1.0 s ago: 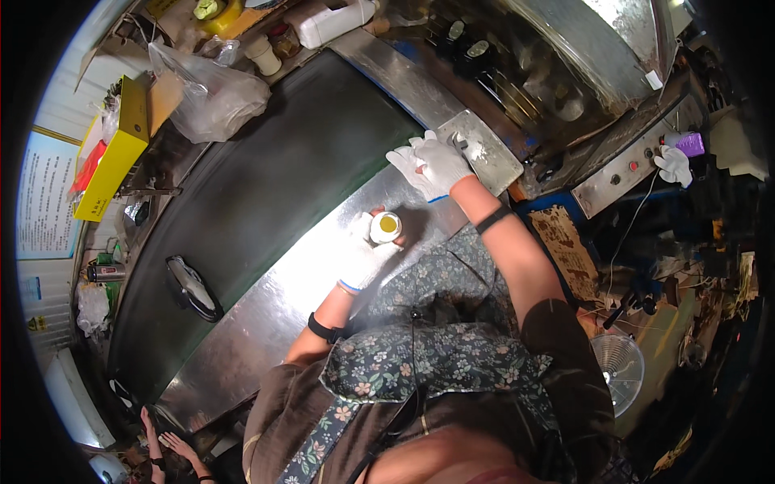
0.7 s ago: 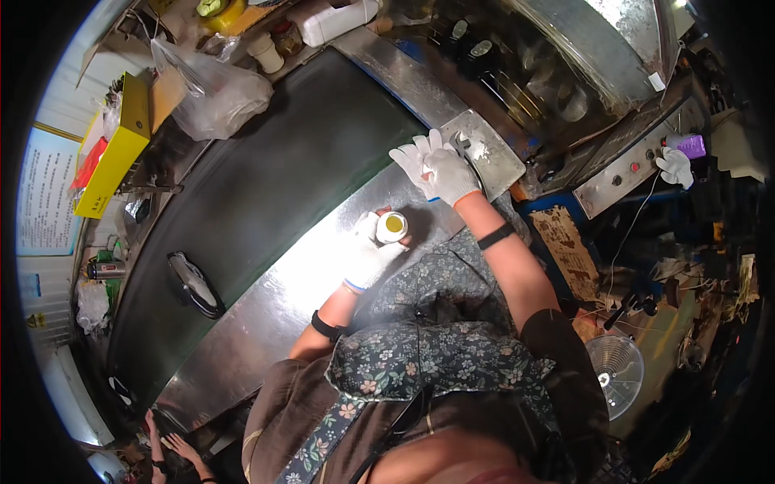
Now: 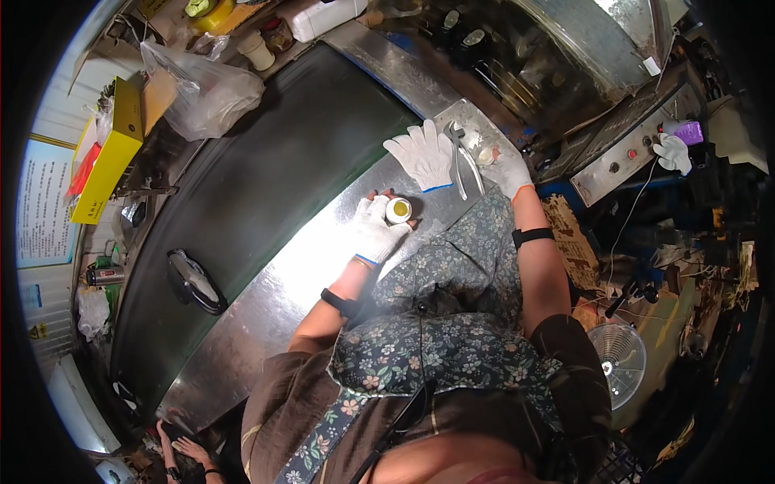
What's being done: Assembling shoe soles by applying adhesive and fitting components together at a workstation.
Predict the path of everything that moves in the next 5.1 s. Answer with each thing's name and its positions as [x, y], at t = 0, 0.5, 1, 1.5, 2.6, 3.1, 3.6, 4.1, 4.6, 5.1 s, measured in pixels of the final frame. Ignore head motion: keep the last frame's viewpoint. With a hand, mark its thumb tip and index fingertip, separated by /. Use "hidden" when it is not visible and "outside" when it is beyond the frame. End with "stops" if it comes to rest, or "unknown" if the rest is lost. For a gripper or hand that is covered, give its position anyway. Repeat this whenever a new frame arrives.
small white jar with yellow contents: [398, 211] [396, 209] [398, 208] [398, 208] [398, 208] [398, 208] [397, 209] [403, 222] [400, 227] [405, 236]
white work glove with blue cuff: [424, 156] [424, 156] [424, 156] [422, 138] [435, 164] [401, 169] stops
small white jar lid: [486, 155] [483, 158] [487, 159] [483, 158] [468, 156] [484, 160] [465, 183] [442, 204] [445, 200] [442, 210]
left hand: [411, 224]/[396, 202] [409, 226]/[390, 197] [359, 182]/[363, 182] [410, 138]/[416, 137] [425, 132]/[443, 133] [362, 183]/[367, 170] [412, 226]/[398, 200] [416, 236]/[406, 213] [411, 248]/[402, 223] [418, 254]/[406, 229]
right hand: [492, 146]/[486, 144] [493, 155]/[494, 154] [424, 177]/[427, 168] [488, 168]/[493, 153] [461, 168]/[473, 148] [475, 168]/[484, 155] [461, 192]/[470, 178] [446, 216]/[455, 198] [450, 214]/[456, 195] [444, 223]/[450, 201]

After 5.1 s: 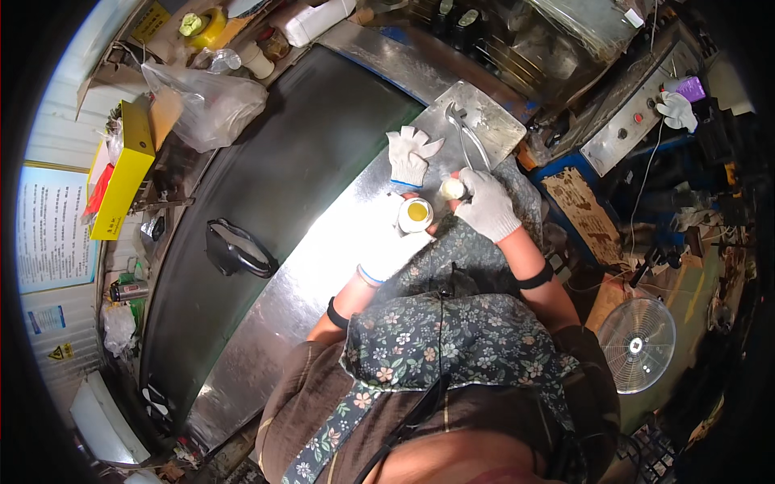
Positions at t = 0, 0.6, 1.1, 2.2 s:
small white jar with yellow contents: [415, 215] [444, 227] [452, 234] [457, 244]
small white jar lid: [452, 189] [476, 220] [479, 235] [477, 243]
left hand: [431, 233]/[417, 210] [451, 249]/[442, 212] [460, 252]/[455, 217] [464, 268]/[468, 212]
right hand: [455, 202]/[458, 179] [469, 244]/[474, 201] [480, 260]/[479, 209] [479, 248]/[458, 228]

